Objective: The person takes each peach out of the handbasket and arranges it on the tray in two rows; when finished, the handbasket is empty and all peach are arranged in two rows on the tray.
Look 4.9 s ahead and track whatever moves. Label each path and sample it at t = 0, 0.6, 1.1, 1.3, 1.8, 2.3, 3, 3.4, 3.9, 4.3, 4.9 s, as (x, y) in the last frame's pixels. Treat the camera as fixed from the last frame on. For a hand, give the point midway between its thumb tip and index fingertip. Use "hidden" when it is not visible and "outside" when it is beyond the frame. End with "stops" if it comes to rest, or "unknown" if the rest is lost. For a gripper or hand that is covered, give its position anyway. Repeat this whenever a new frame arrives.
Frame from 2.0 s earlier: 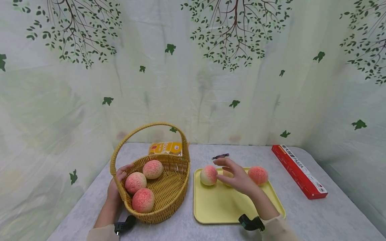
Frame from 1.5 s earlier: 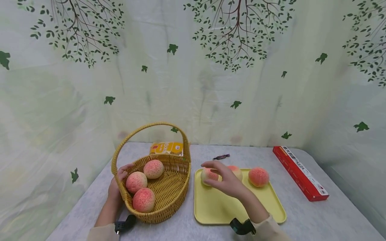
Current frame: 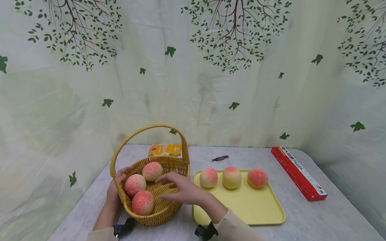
pink and cream peach: (143, 202) (143, 202) (143, 202) (143, 202) (143, 203) (144, 203) (145, 199) (146, 193) (155, 190) (163, 190) (175, 188)
right hand: (153, 189) (141, 192) (137, 196) (136, 198) (135, 201) (136, 201) (136, 197) (137, 191) (148, 186) (155, 187) (167, 185)

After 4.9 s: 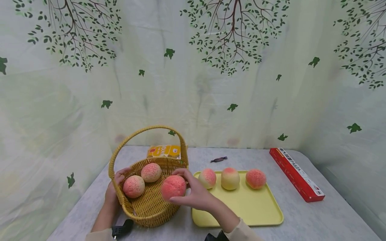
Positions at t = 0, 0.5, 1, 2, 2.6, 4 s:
pink and cream peach: (174, 189) (186, 188) (196, 188) (210, 196) (209, 201) (207, 202)
right hand: (166, 186) (178, 185) (188, 185) (201, 194) (202, 197) (200, 197)

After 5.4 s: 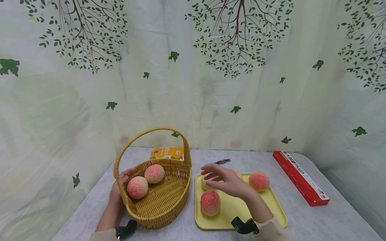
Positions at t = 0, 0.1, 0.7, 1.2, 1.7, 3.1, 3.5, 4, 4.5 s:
right hand: (198, 176) (194, 175) (176, 180) (163, 184) (152, 188) (136, 187) (136, 186) (138, 188) (138, 190)

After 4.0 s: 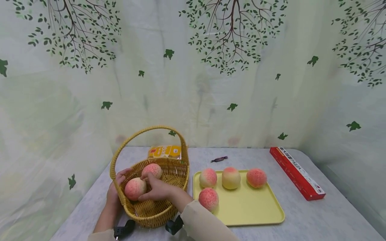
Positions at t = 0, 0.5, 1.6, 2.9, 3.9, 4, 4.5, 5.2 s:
pink and cream peach: (135, 189) (138, 192) (139, 194) (140, 189) (162, 183) (164, 181) (176, 179) (201, 173)
right hand: (135, 189) (135, 190) (133, 192) (134, 187) (156, 181) (158, 180) (171, 176) (197, 172)

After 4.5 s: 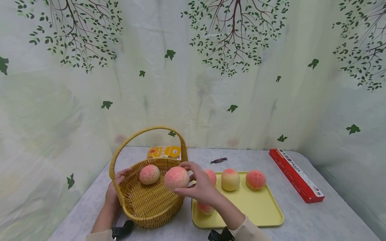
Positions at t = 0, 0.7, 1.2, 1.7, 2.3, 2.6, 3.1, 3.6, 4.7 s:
pink and cream peach: (176, 179) (201, 173) (217, 175) (229, 182) (235, 193) (233, 196) (232, 199) (235, 199) (235, 199)
right hand: (171, 177) (197, 172) (213, 175) (224, 181) (226, 191) (226, 195) (225, 196) (227, 198) (234, 181)

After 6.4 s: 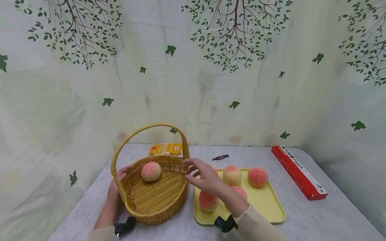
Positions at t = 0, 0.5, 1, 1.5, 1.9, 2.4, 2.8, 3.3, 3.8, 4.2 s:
right hand: (178, 170) (166, 168) (160, 167) (154, 166) (152, 166) (149, 168) (146, 170) (147, 172) (148, 173) (146, 176)

